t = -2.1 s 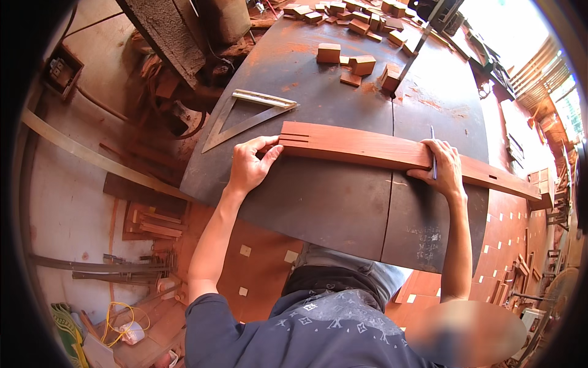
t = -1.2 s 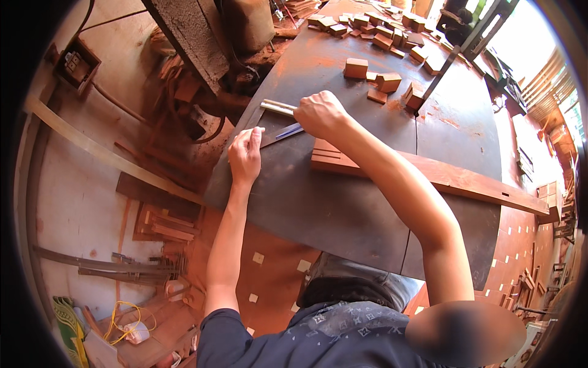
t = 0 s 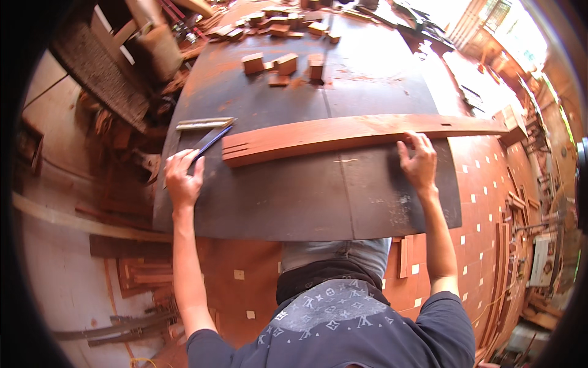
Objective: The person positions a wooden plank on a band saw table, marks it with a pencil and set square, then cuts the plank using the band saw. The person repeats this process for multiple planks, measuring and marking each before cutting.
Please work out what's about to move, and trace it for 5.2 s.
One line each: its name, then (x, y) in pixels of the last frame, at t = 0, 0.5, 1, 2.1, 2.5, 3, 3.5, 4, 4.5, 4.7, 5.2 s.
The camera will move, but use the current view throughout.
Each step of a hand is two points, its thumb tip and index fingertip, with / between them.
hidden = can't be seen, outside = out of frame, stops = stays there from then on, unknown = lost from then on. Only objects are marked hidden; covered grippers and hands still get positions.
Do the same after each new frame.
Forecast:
long reddish wooden plank: (377, 129) (377, 129) (377, 129) (377, 129) (377, 129) (377, 129) (377, 129) (377, 129) (377, 133) (393, 122) (404, 114)
left hand: (200, 158)/(197, 151) (249, 155)/(244, 137) (295, 164)/(289, 123) (277, 160)/(279, 134) (299, 176)/(298, 137) (284, 171)/(285, 158) (222, 170)/(218, 159) (220, 168)/(219, 163) (238, 153)/(236, 153) (279, 122)/(275, 120) (304, 102)/(302, 98)
right hand: (402, 143)/(405, 134) (391, 159)/(393, 154) (387, 159)/(388, 156) (378, 158)/(383, 157) (383, 158)/(386, 159) (394, 159)/(395, 156) (396, 158)/(397, 154) (417, 141)/(427, 137) (434, 117)/(447, 136) (450, 109)/(450, 120) (460, 105)/(453, 103)

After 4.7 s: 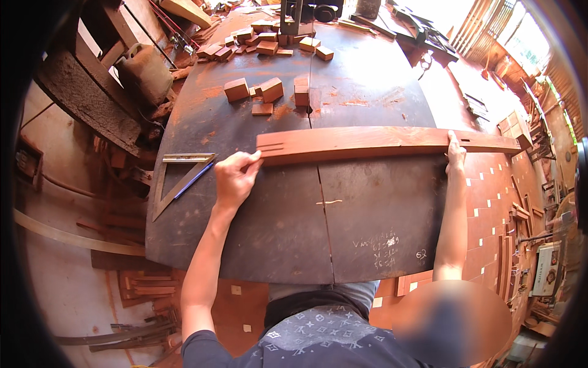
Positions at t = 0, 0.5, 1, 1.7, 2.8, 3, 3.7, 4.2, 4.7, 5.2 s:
long reddish wooden plank: (390, 141) (402, 132) (402, 134) (397, 134) stops
left hand: (261, 157)/(257, 155) (289, 133)/(286, 129) (285, 133)/(282, 132) (284, 130)/(279, 133) (284, 128)/(280, 130) stops
right hand: (451, 130)/(450, 140) (462, 124)/(454, 122) stops

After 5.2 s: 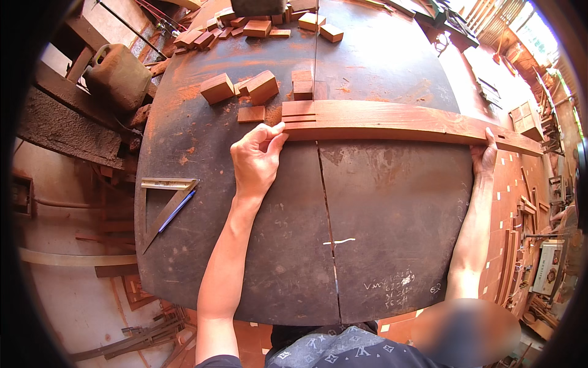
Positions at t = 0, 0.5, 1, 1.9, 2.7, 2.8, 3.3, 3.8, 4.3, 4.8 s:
left hand: (281, 132)/(280, 136) (283, 133)/(277, 140) (282, 134)/(276, 141) (285, 129)/(279, 135) (283, 128)/(280, 135) (282, 128)/(279, 135) (282, 128)/(279, 132) (284, 126)/(283, 122) (285, 124)/(282, 126) (285, 123)/(284, 116)

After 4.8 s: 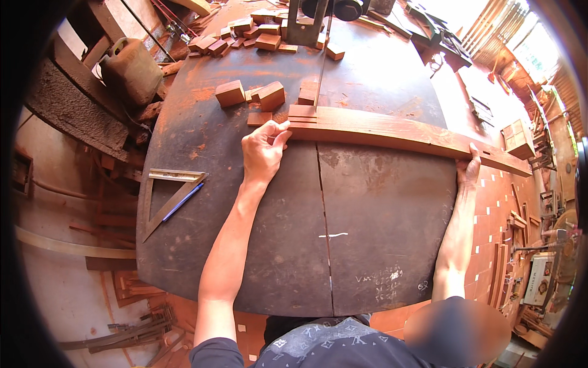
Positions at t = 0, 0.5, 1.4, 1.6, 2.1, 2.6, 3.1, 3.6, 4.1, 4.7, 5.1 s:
left hand: (288, 129)/(288, 123) (286, 130)/(285, 130) (286, 128)/(285, 126) (287, 127)/(287, 125) (287, 127)/(287, 125) (286, 131)/(285, 128) (288, 129)/(286, 127) (287, 125)/(286, 125) (289, 124)/(287, 120) (302, 130)/(299, 129) (301, 125)/(301, 122)

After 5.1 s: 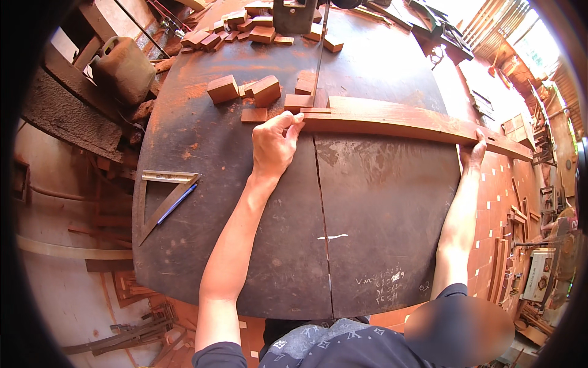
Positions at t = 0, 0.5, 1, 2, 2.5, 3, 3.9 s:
long reddish wooden plank: (418, 124) (417, 123) (416, 122) (418, 122) (419, 122) (421, 122) (461, 154)
left hand: (299, 120)/(299, 117) (299, 117)/(299, 115) (299, 117)/(298, 115) (300, 118)/(296, 115) (298, 114)/(298, 112) (301, 118)/(297, 114) (314, 183)/(309, 182)
right hand: (477, 130)/(472, 125) (478, 129)/(473, 125) (477, 128)/(471, 123) (477, 129)/(471, 124) (478, 129)/(472, 124) (477, 129)/(471, 124) (511, 145)/(501, 133)

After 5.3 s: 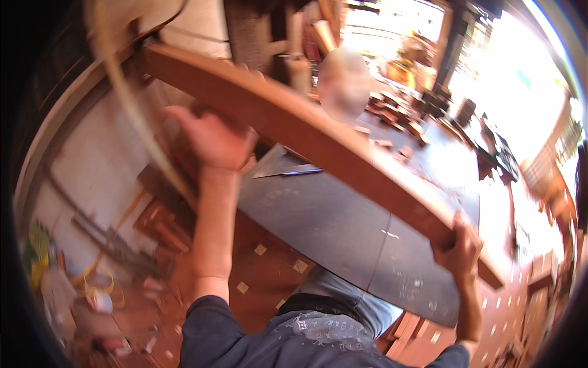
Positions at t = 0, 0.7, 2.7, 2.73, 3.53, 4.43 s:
long reddish wooden plank: (331, 147) (375, 223) (353, 217) (353, 217) (372, 226) (364, 245)
blue pen: (301, 172) (301, 172) (304, 159) (305, 153) (387, 221) (381, 250)
metal triangular set square: (280, 163) (280, 163) (280, 163) (280, 163) (298, 165) (252, 138)
left hand: (165, 105)/(226, 69) (344, 203)/(343, 208) (291, 171)/(287, 168) (295, 169)/(291, 167) (298, 166)/(301, 152) (251, 127)/(241, 123)
right hand: (439, 235)/(455, 217) (428, 258)/(435, 234) (366, 229)/(368, 205) (363, 223)/(364, 199) (374, 243)/(379, 218) (356, 257)/(372, 242)

